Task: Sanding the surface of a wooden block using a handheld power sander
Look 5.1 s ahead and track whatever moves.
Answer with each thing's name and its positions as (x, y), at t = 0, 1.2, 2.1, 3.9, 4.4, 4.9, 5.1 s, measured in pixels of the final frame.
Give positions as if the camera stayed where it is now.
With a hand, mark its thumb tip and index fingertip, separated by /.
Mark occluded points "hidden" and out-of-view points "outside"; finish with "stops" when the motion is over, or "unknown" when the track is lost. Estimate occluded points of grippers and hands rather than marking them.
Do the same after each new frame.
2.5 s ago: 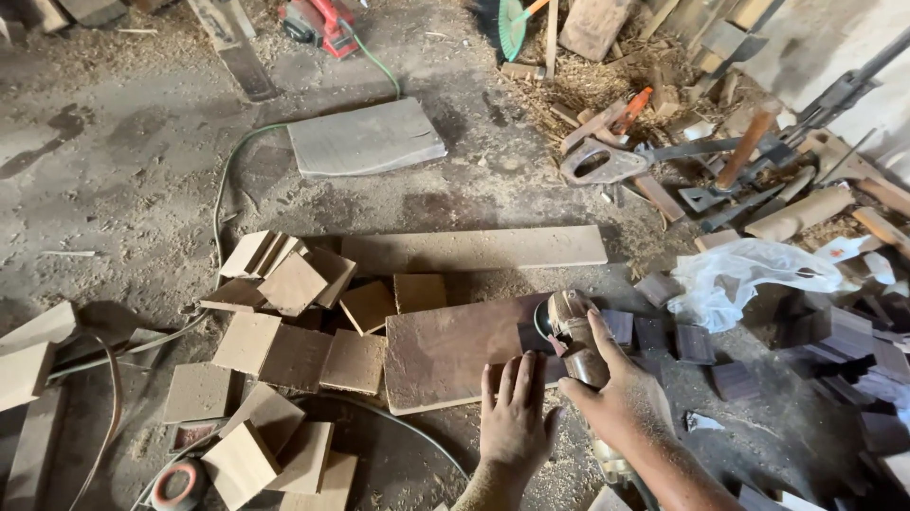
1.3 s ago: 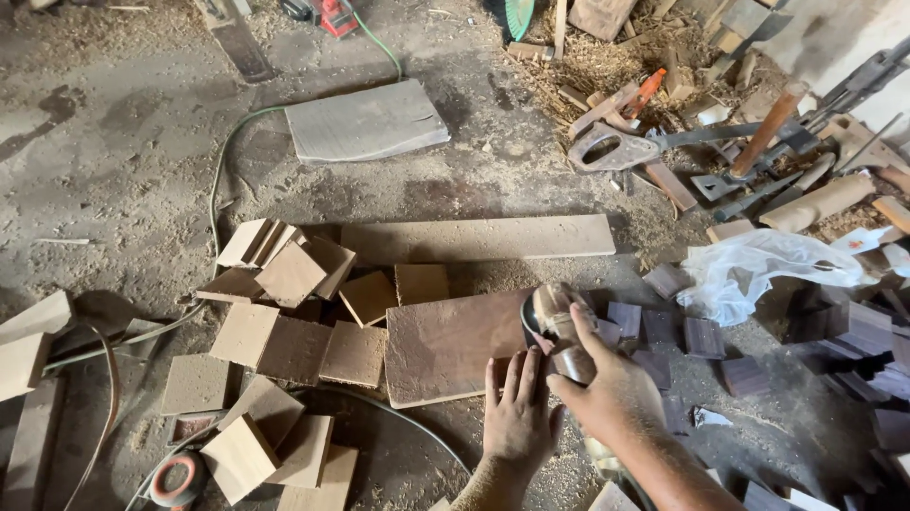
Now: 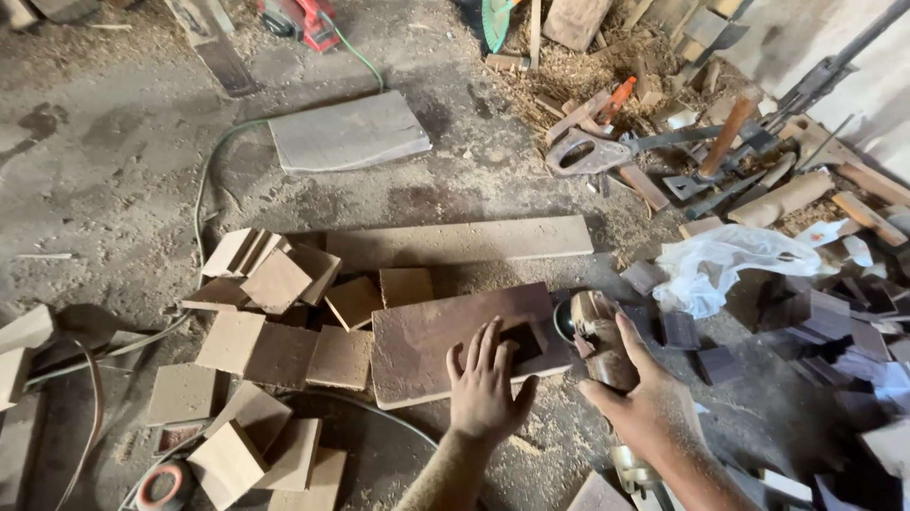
handheld power sander (angle grinder): (604, 351) (571, 352) (551, 350) hidden hidden (817, 388) (720, 351)
small dark wooden block: (619, 362) (619, 362) (619, 362) (619, 362) (602, 361) (524, 327) (493, 332)
left hand: (532, 375)/(511, 346) (549, 403)/(525, 349) (547, 404)/(526, 351) (670, 444)/(640, 400) (652, 393)/(614, 347) (533, 354)/(536, 310) (510, 346)/(508, 316)
right hand: (590, 392)/(626, 316) (556, 389)/(590, 318) (540, 388)/(569, 314) unknown

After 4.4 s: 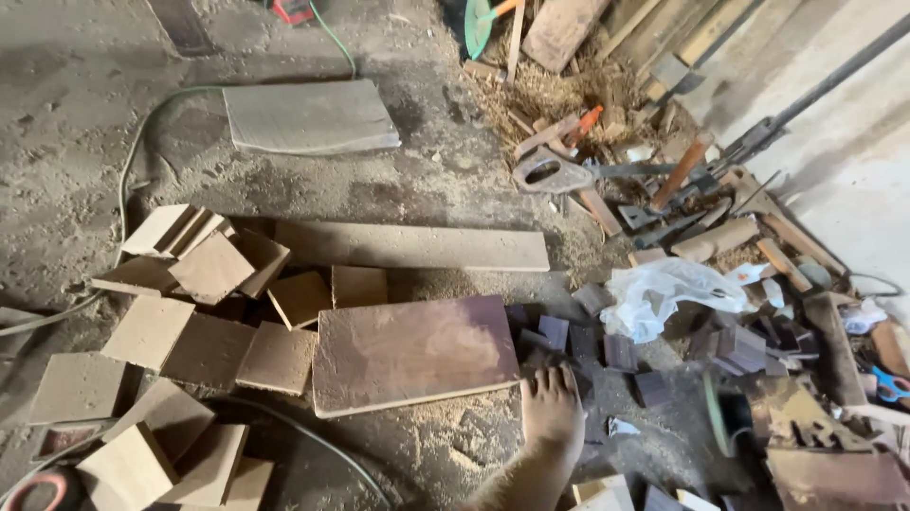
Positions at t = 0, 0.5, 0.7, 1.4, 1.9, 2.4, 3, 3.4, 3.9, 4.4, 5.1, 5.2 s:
handheld power sander (angle grinder): hidden (733, 407) (658, 370) (531, 349) (509, 355) (536, 343) (511, 354) (510, 355) (562, 343) (547, 347) (514, 355) (520, 353)
small dark wooden block: (552, 375) (481, 337) (449, 340) (430, 328) (442, 338) (449, 336) (447, 336) (446, 337) (442, 338) (461, 333) (449, 338) (449, 337)
left hand: (591, 405)/(560, 358) (483, 361)/(489, 317) (461, 352)/(462, 322) (478, 343)/(471, 335) (477, 351)/(465, 340) (473, 349)/(473, 336) (478, 349)/(465, 341) (478, 347)/(467, 340) (476, 343)/(462, 341) (475, 343)/(468, 339) stops

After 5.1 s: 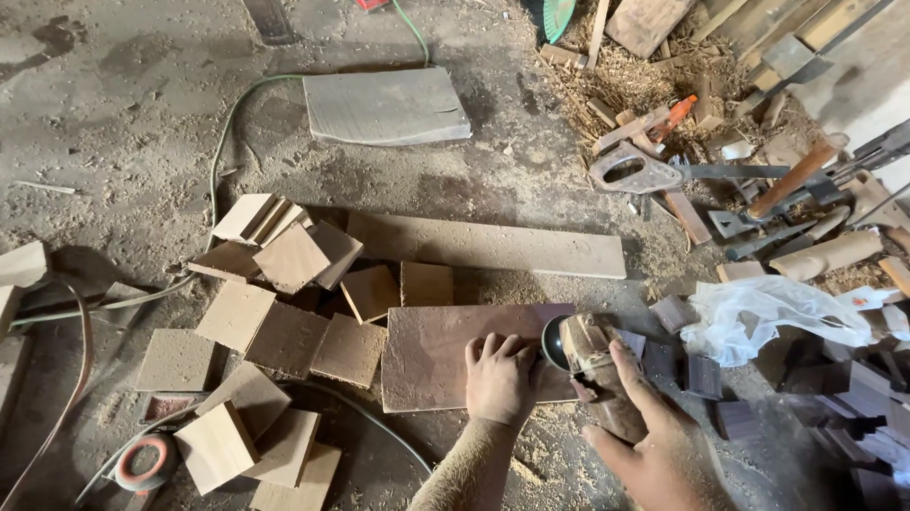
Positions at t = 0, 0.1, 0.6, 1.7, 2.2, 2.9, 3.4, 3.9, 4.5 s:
handheld power sander (angle grinder): (599, 378) (605, 376) (666, 371) (622, 378) (602, 383) (631, 372) (611, 372) (605, 369) (595, 377)
right hand: (593, 437)/(616, 349) (595, 433)/(621, 345) (643, 432)/(692, 344) (609, 439)/(638, 348) (595, 447)/(618, 356) (619, 428)/(652, 341) (602, 429)/(631, 343) (596, 427)/(624, 340) (589, 437)/(610, 349)

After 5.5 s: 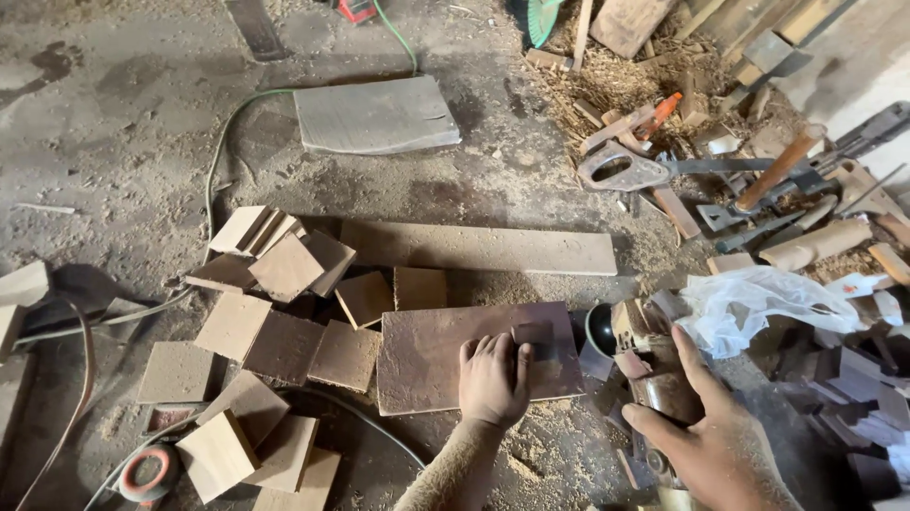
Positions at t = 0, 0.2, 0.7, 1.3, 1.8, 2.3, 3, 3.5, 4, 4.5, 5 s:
handheld power sander (angle grinder): (654, 366) (650, 368) (652, 374) (606, 366) (580, 365) (582, 365) (594, 353) (664, 360) (614, 360) (587, 367) (593, 363)
left hand: (524, 346)/(516, 353) (522, 345)/(514, 350) (523, 344)/(515, 344) (537, 355)/(535, 346) (539, 357)/(527, 346) (539, 358)/(527, 347) (535, 358)/(532, 345) (532, 355)/(520, 348) (540, 355)/(529, 348) stops
right hand: (636, 422)/(679, 333) (636, 423)/(679, 336) (634, 423)/(679, 338) (590, 415)/(631, 327) (574, 419)/(593, 333) (575, 421)/(595, 333) (582, 405)/(613, 317) (640, 413)/(693, 323) (597, 416)/(641, 324) (580, 423)/(602, 336) (584, 421)/(608, 331)

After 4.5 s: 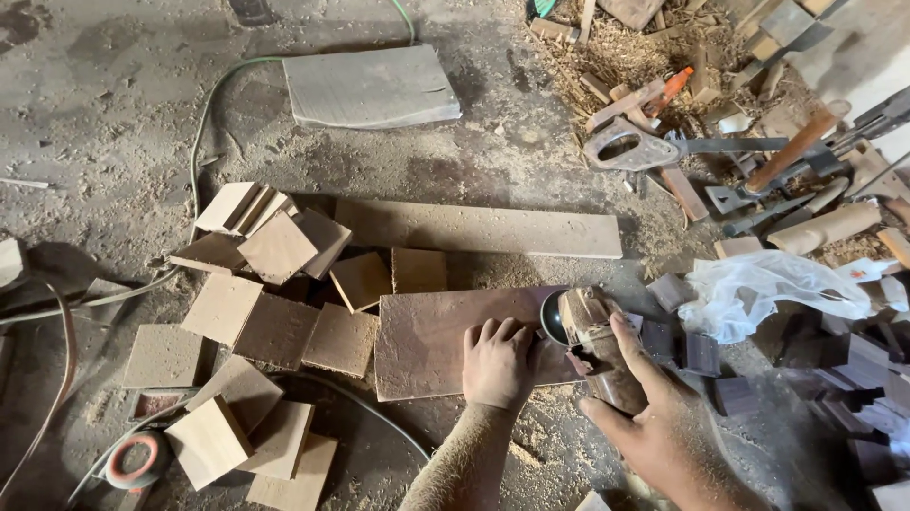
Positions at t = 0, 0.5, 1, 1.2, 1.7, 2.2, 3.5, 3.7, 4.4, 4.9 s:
handheld power sander (angle grinder): (600, 352) (606, 348) (664, 360) (662, 361) (629, 338) (600, 332) (572, 329) (583, 330) (577, 330) (622, 333)
small dark wooden block: (537, 339) (538, 337) (555, 336) (552, 339) (551, 326) (550, 323) (541, 327) (542, 323) stops
right hand: (592, 409)/(618, 320) (595, 407)/(623, 315) (644, 409)/(691, 324) (645, 413)/(689, 333) (607, 382)/(659, 302) (583, 374)/(627, 297) (562, 377)/(588, 299) (570, 374)/(600, 297) (564, 373)/(598, 298) (599, 374)/(647, 301)

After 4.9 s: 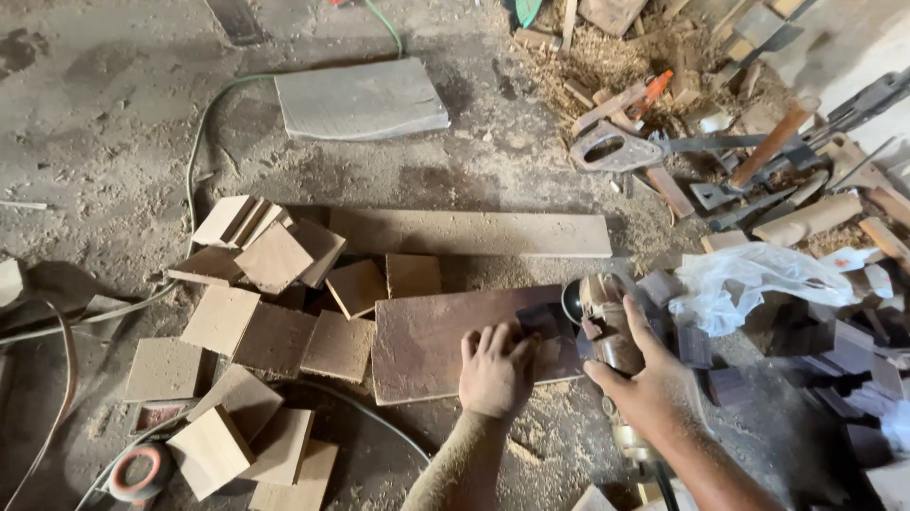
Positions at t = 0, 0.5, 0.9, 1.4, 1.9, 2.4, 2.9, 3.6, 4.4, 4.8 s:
handheld power sander (angle grinder): (610, 329) (605, 335) (591, 331) (576, 330) (559, 331) (552, 328) (566, 330) (618, 342) (608, 337) (590, 333)
left hand: (534, 351)/(532, 338) (528, 349)/(524, 323) (529, 351)/(527, 335) (529, 347)/(527, 339) (531, 347)/(524, 340) (532, 348)/(525, 339) (530, 349)/(525, 338) (529, 350)/(525, 330) (548, 364)/(542, 341) (550, 365)/(544, 339)
right hand: (590, 370)/(633, 297) (588, 377)/(629, 302) (576, 375)/(616, 298) (564, 376)/(592, 299) (551, 378)/(572, 299) (548, 377)/(562, 297) (558, 376)/(578, 300) (599, 384)/(647, 310) (590, 378)/(637, 307) (575, 375)/(616, 301)

